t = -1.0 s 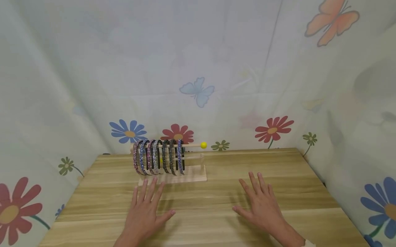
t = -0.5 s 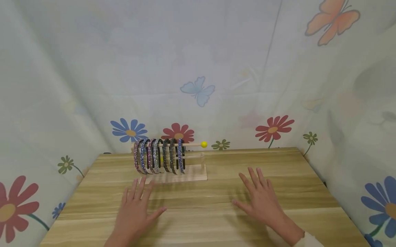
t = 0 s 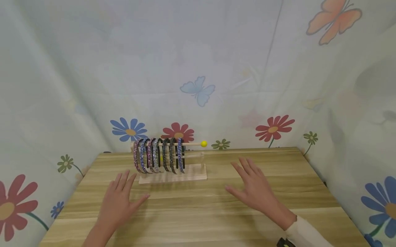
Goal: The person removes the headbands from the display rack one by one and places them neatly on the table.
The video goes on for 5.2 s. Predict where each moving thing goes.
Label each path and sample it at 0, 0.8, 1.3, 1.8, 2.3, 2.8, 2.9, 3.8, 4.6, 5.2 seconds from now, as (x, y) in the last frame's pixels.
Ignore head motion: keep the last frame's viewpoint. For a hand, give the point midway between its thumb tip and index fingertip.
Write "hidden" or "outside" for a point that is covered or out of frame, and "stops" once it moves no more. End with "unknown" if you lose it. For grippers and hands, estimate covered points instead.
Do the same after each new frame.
blue rhinestone headband: (180, 154) (180, 154) (180, 154) (180, 154) (180, 154) (180, 154) (180, 154) (187, 147) (192, 136) (202, 130)
left hand: (140, 182) (136, 169) (140, 169) (143, 171) (144, 172) stops
right hand: (225, 173) (198, 160) (186, 161) (178, 163) (176, 162) (176, 161) (177, 161) (184, 158) (188, 151) (197, 145)

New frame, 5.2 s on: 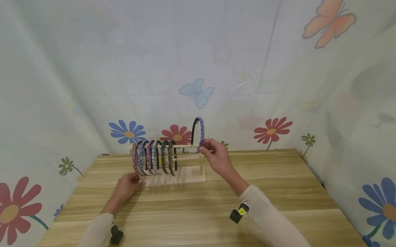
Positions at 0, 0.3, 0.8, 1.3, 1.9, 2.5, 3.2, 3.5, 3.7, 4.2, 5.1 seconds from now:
blue rhinestone headband: (200, 132) (206, 130) (219, 128) (240, 128) (260, 131) (277, 135) (284, 147) (286, 152) (287, 155) (289, 159) (288, 163)
right hand: (196, 146) (202, 145) (214, 142) (233, 140) (251, 139) (266, 141) (271, 151) (273, 156) (274, 158) (276, 160) (273, 164)

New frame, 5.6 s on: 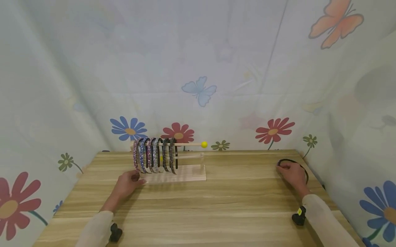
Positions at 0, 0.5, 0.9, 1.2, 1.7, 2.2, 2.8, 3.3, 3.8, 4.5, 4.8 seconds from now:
dark toothed headband: (173, 155) (173, 155) (173, 155) (173, 155) (173, 155) (173, 155) (173, 155) (173, 155) (173, 154) (177, 150) (180, 146)
right hand: (272, 166) (272, 166) (272, 158) (261, 152) (236, 150) (210, 153) (183, 159) (170, 161) (168, 161) (173, 158) (177, 155)

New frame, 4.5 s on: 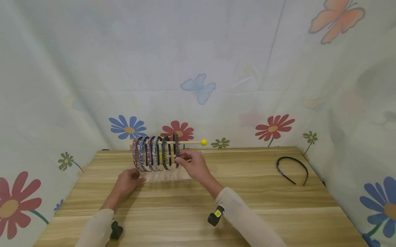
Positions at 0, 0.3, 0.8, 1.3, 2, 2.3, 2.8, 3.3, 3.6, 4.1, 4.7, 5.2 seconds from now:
dark toothed headband: (176, 148) (180, 144) (184, 139) (189, 134) (202, 132) (207, 131) (221, 132) (232, 136) (238, 139) (250, 146) (260, 154) (263, 159)
right hand: (173, 156) (176, 153) (179, 151) (185, 147) (196, 143) (201, 141) (213, 142) (221, 144) (226, 145) (235, 149) (244, 154) (247, 160)

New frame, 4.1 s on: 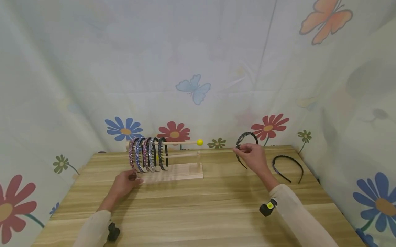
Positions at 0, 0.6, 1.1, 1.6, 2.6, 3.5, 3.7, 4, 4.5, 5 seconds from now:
dark toothed headband: (246, 145) (256, 153) (259, 158) (259, 161) (256, 164) stops
right hand: (231, 149) (240, 153) (243, 159) (243, 158) (240, 159) (238, 161) (239, 159) (237, 152) (222, 145) (202, 147)

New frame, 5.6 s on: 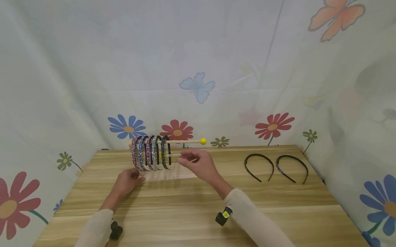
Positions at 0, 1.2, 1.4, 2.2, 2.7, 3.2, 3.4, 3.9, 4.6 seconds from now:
dark green-gray toothed headband: (164, 152) (164, 151) (164, 151) (171, 146) (176, 141) (183, 133) (188, 132) (199, 131) (212, 133)
right hand: (176, 157) (161, 161) (160, 161) (167, 157) (172, 152) (179, 147) (183, 145) (194, 141) (203, 140)

